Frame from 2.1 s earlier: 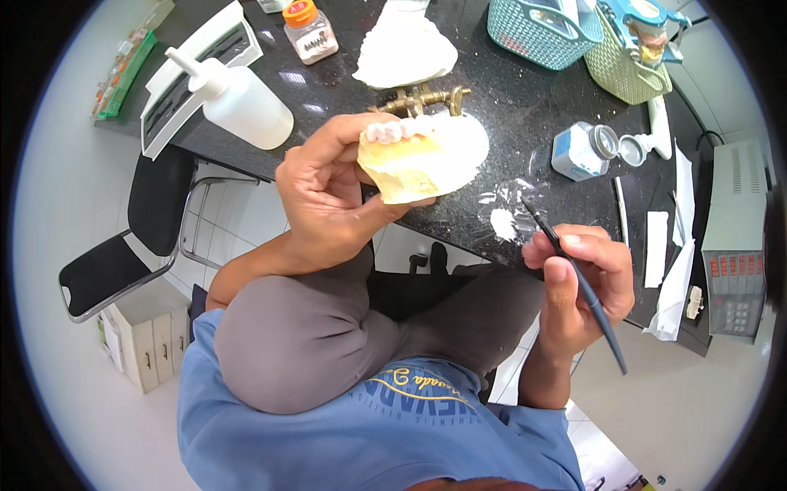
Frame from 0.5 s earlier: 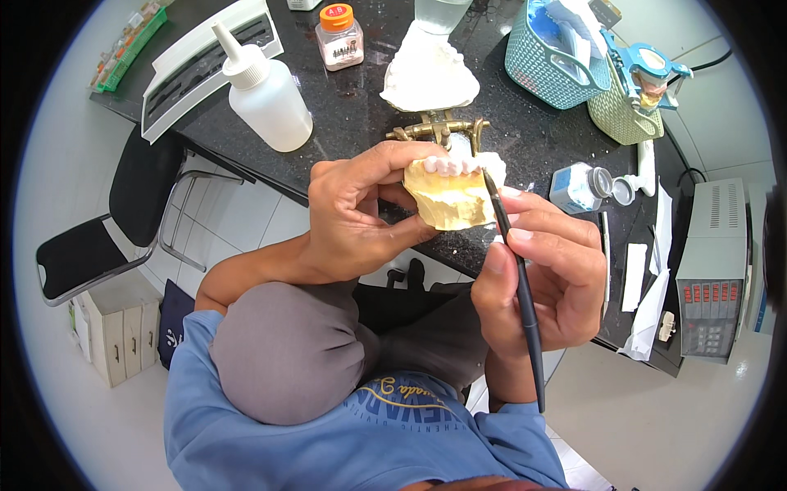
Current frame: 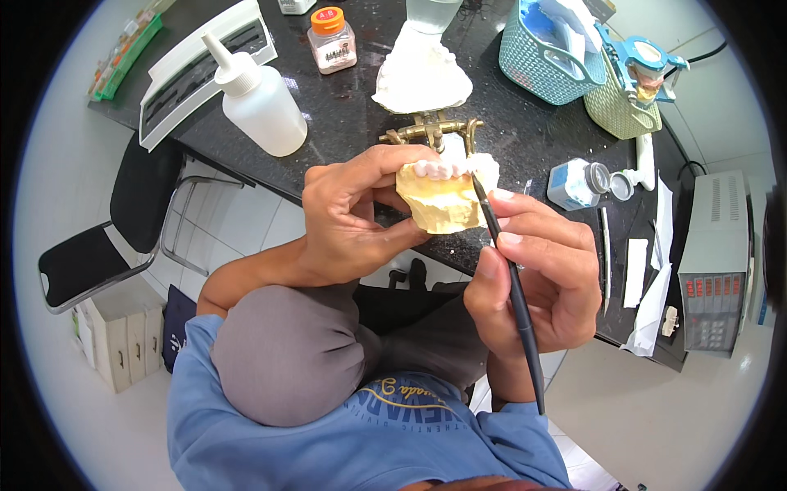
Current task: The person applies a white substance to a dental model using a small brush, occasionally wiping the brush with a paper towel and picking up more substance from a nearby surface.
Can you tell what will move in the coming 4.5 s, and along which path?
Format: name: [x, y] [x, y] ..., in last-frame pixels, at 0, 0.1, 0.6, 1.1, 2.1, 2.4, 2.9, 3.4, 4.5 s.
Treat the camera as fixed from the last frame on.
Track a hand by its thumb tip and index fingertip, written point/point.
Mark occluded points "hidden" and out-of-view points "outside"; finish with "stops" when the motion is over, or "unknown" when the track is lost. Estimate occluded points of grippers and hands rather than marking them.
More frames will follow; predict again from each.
dental model on brass articulator: [444, 188] [443, 191] [434, 194] [435, 195] [435, 197] [433, 195] [432, 195] stops

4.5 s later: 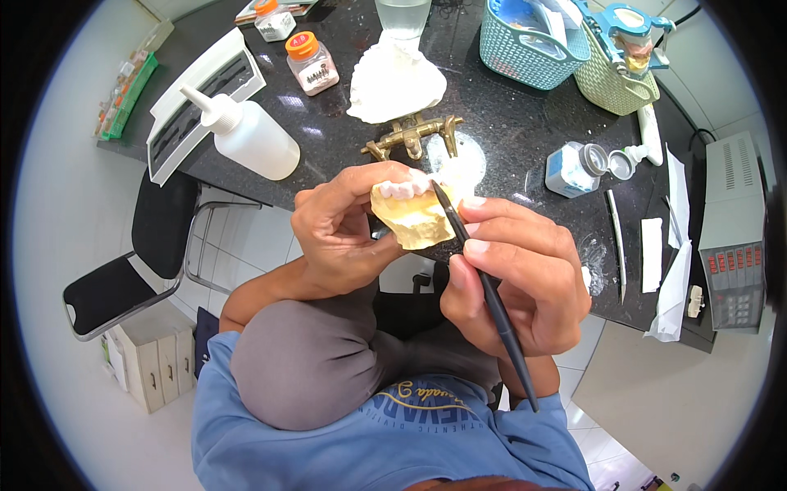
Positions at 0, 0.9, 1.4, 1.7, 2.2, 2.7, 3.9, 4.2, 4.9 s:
dental model on brass articulator: [414, 205] [414, 207] [414, 208] [409, 199] [399, 185] [393, 182] [415, 195] [405, 208] [411, 205]
small dark brush: [492, 292] [492, 296] [496, 298] [495, 299] [582, 310] [577, 311] [532, 309] [484, 302] [480, 303]
right hand: [451, 250]/[481, 241] [449, 256]/[482, 244] [456, 254]/[484, 250] [451, 256]/[485, 250] [549, 277]/[560, 268] [537, 274]/[543, 274] [483, 289]/[530, 270] [435, 262]/[478, 253] [434, 261]/[473, 257]

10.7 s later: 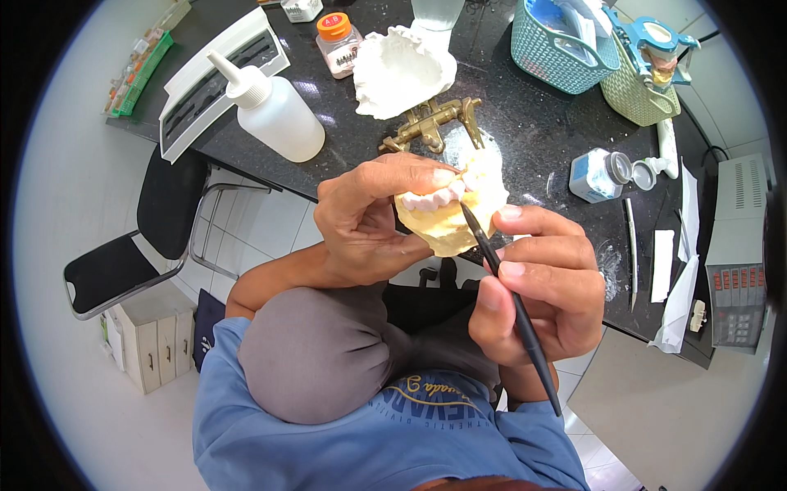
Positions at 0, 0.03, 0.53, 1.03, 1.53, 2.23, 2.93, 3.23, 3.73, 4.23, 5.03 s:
dental model on brass articulator: [448, 204] [448, 204] [447, 203] [448, 203] [449, 203] [448, 204] [441, 200] [427, 181] [535, 176] [563, 195] [545, 215]
small dark brush: [518, 304] [518, 304] [513, 298] [517, 297] [529, 295] [517, 297] [567, 315] [653, 383] [652, 288] [667, 276] [653, 294]
folded white paper towel: [662, 265] [662, 265] [662, 265] [662, 265] [662, 265] [662, 265] [662, 265] [662, 265] [662, 265] [689, 325] [706, 341]
right hand: [470, 268]/[512, 260] [470, 269]/[513, 261] [463, 266]/[508, 259] [464, 262]/[514, 256] [471, 261]/[524, 253] [463, 264]/[511, 253] [517, 288]/[575, 263] [703, 355]/[712, 293] [665, 253]/[683, 247] [666, 259]/[680, 246] [658, 211]/[689, 196]

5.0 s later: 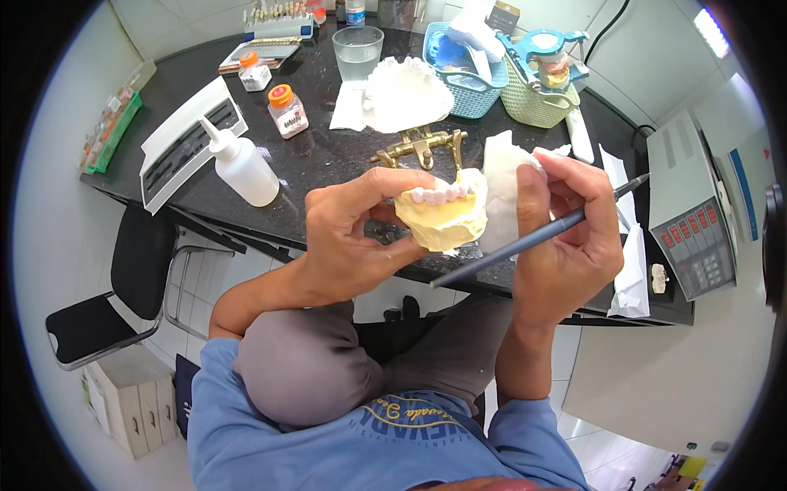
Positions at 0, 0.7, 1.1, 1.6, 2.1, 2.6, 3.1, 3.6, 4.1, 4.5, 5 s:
dental model on brass articulator: [441, 204] [436, 204] [433, 200] [441, 200] [432, 189] [408, 218] [407, 158] [379, 173] [375, 187] [374, 191] [336, 196]
small dark brush: [545, 233] [511, 277] [515, 271] [522, 266] [642, 213] [573, 195] [546, 214] [451, 266] [450, 297] [454, 307] [487, 16]
folded white paper towel: [507, 190] [496, 170] [491, 161] [497, 163] [612, 205] [593, 208] [576, 211] stops
left hand: [436, 230]/[436, 179] [435, 233]/[436, 179] [436, 230]/[439, 178] [438, 232]/[437, 178] [435, 235]/[432, 173] [393, 270]/[391, 187] [338, 141]/[368, 114] [350, 130]/[365, 120] [349, 128]/[370, 131] [348, 133]/[361, 132] [342, 180]/[333, 149]
right hand: [525, 172]/[546, 150] [477, 210]/[506, 182] [466, 208]/[482, 191] [486, 198]/[518, 183] [649, 181]/[658, 175] [529, 139]/[492, 107] [509, 145]/[516, 113] [356, 251]/[490, 155] [358, 293]/[477, 202] [375, 303]/[479, 217] [435, 1]/[443, 4]

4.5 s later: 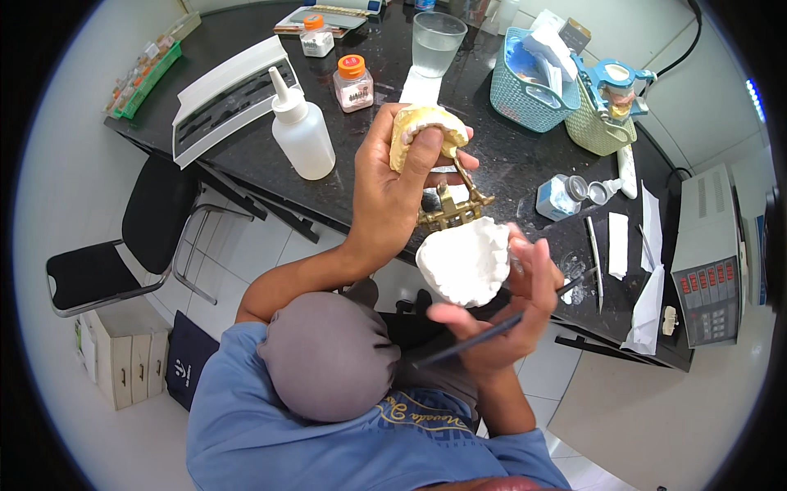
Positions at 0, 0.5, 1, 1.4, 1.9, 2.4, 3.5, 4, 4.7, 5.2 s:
dental model on brass articulator: [448, 190] [407, 188] [330, 210] [216, 289] [402, 330] [437, 311] [442, 310] [450, 312] [453, 305] [452, 300]
small dark brush: [508, 323] [591, 43] [462, 16] [482, 93] [614, 247] [586, 287] [573, 292] [550, 314] [530, 317] [517, 334]
left hand: [435, 124]/[442, 125] [418, 172]/[411, 136] [350, 222]/[346, 146] [194, 298]/[203, 179] [420, 334]/[408, 283] [454, 308]/[451, 277] [456, 308]/[450, 272] [459, 311]/[456, 271] [444, 300]/[451, 262] [438, 297]/[443, 256]
right hand: [426, 305]/[548, 238] [544, 12]/[546, 16] outside/[469, 9] [444, 83]/[451, 85] [572, 204]/[564, 179] [556, 266]/[556, 259] [538, 278]/[543, 271] [550, 325]/[549, 300] [510, 327]/[523, 305] [493, 329]/[508, 322]

